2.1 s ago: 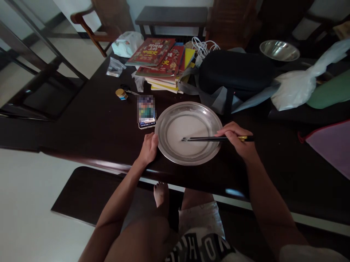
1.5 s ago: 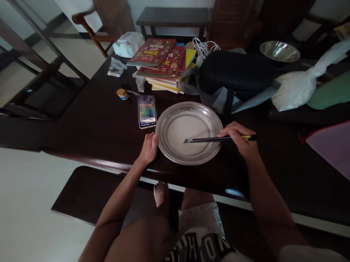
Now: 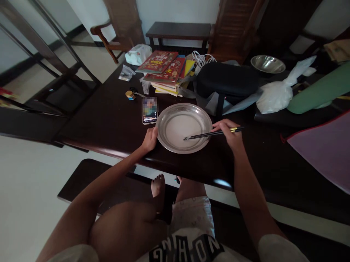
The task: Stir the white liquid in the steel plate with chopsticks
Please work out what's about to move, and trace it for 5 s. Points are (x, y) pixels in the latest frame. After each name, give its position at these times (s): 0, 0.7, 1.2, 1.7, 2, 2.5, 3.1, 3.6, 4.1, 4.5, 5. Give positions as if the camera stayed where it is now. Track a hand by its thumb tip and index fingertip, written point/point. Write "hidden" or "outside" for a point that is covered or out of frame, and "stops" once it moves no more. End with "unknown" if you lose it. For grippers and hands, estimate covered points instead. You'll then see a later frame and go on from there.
pair of black chopsticks with gold bands: (213, 133) (217, 130) (205, 129) (210, 127) (208, 126) (208, 129) (209, 127) (206, 129) (203, 128) (204, 128) (209, 128)
right hand: (218, 122)/(210, 126) (221, 119)/(214, 124) (210, 122)/(205, 126) (213, 121)/(206, 124) (211, 122)/(205, 124) (212, 122)/(206, 124) (211, 121)/(206, 124) (211, 122)/(205, 125) (207, 124)/(202, 127) (208, 124)/(203, 126) (212, 121)/(206, 124)

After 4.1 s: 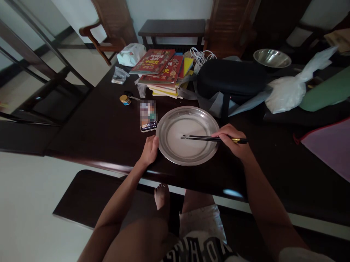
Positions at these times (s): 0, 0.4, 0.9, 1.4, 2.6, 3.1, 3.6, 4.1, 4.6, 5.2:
pair of black chopsticks with gold bands: (215, 139) (216, 138) (222, 139) (215, 141) (217, 138) (223, 138) (216, 141) (217, 137) (222, 139) (218, 137)
right hand: (220, 134)/(213, 137) (221, 134)/(214, 136) (226, 131)/(218, 133) (221, 134)/(214, 137) (222, 133)/(215, 136) (227, 129)/(219, 133) (222, 133)/(215, 136) (221, 133)/(214, 136) (225, 131)/(217, 133) (222, 133)/(216, 135)

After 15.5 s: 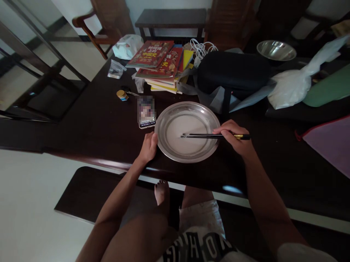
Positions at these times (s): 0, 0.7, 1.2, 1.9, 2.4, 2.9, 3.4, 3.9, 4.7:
pair of black chopsticks with gold bands: (216, 136) (216, 136) (223, 134) (223, 136) (216, 137) (223, 135) (217, 137) (223, 134) (221, 137)

